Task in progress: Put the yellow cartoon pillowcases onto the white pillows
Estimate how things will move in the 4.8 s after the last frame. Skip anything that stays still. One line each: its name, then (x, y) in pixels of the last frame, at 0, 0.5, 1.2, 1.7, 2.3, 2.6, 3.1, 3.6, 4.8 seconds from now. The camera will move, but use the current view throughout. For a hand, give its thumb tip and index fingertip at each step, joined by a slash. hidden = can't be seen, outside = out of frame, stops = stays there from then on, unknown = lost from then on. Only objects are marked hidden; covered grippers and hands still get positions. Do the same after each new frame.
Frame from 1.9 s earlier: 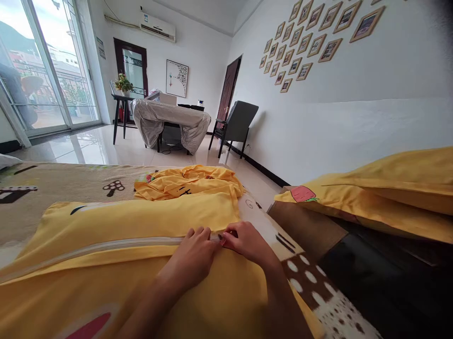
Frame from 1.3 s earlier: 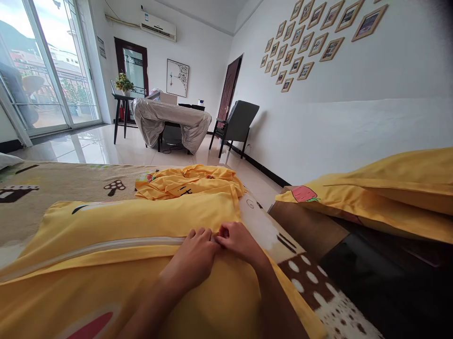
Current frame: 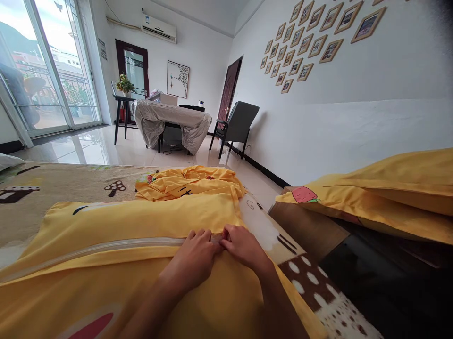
left hand: (216, 250)/(224, 255) (216, 250)/(223, 255) (217, 237)/(217, 244) (220, 237)/(219, 244) (219, 236)/(220, 242) (228, 243)/(227, 250) (222, 250)/(228, 251) (224, 251)/(230, 253) (218, 235)/(216, 244)
right hand: (225, 241)/(224, 242) (225, 240)/(226, 242) (229, 240)/(230, 244) (229, 236)/(231, 243) (229, 235)/(234, 241) (229, 233)/(233, 239) (226, 237)/(229, 242) (231, 238)/(232, 241) (231, 233)/(231, 240)

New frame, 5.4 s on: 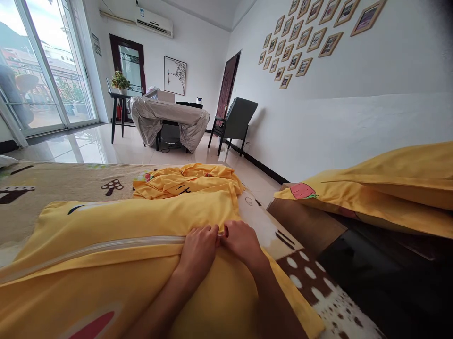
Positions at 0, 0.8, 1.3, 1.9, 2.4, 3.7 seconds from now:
pillow in yellow cartoon pillowcase: (144, 257) (143, 257) (144, 257) (148, 255) (157, 257) (136, 280)
left hand: (216, 235)/(215, 240) (213, 235)/(213, 241) (213, 235)/(214, 241) (220, 241)/(218, 238) (189, 234)/(186, 237) outside
right hand: (225, 235)/(226, 237) (226, 234)/(227, 239) (225, 234)/(227, 237) (228, 236)/(225, 238) (226, 234)/(224, 234) (247, 239)/(251, 247)

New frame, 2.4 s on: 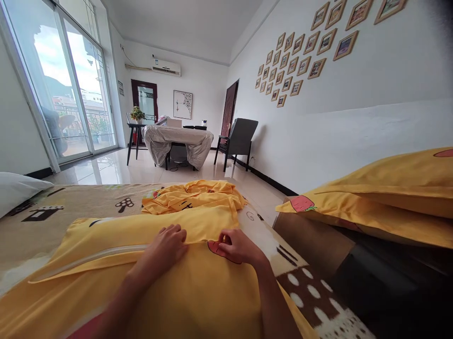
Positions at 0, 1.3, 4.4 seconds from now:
pillow in yellow cartoon pillowcase: (157, 265) (139, 287) (135, 329)
left hand: (186, 244)/(183, 247) (10, 319)/outside outside/(12, 311)
right hand: (221, 245)/(220, 246) (245, 253)/(251, 262) (241, 312)/(241, 275)

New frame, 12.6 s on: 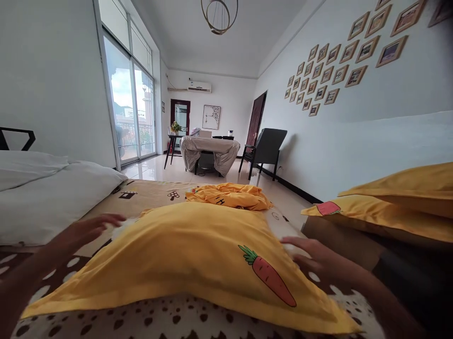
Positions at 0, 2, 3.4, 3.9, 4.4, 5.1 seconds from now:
pillow in yellow cartoon pillowcase: (198, 247) (193, 253) (192, 255) (190, 252) (196, 252) (193, 246)
left hand: (106, 229)/(117, 228) (115, 255)/(116, 245) (114, 255)/(112, 247) (130, 232)/(130, 218) (194, 204)/(194, 200) (163, 213)/(163, 214)
right hand: (291, 254)/(281, 243) (257, 251)/(256, 241) (258, 250)/(258, 240) (243, 227)/(245, 218) (198, 204)/(199, 204) (220, 212)/(218, 212)

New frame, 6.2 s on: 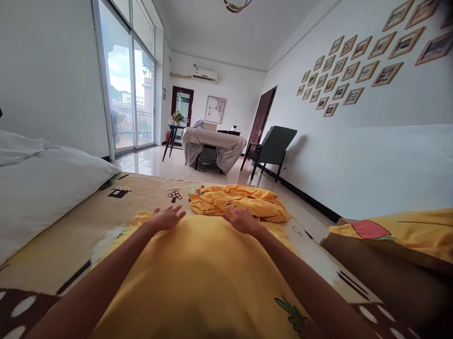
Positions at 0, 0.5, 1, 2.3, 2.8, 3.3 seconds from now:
pillow in yellow cartoon pillowcase: (202, 271) (203, 276) (205, 280) (210, 286) (206, 282) (215, 301)
left hand: (181, 216)/(184, 214) (199, 228)/(198, 222) (158, 239)/(160, 234) outside/(86, 297) unknown
right hand: (223, 213)/(223, 209) (212, 227)/(210, 222) (254, 242)/(247, 235) outside outside/(337, 333) (328, 309)/(312, 290)

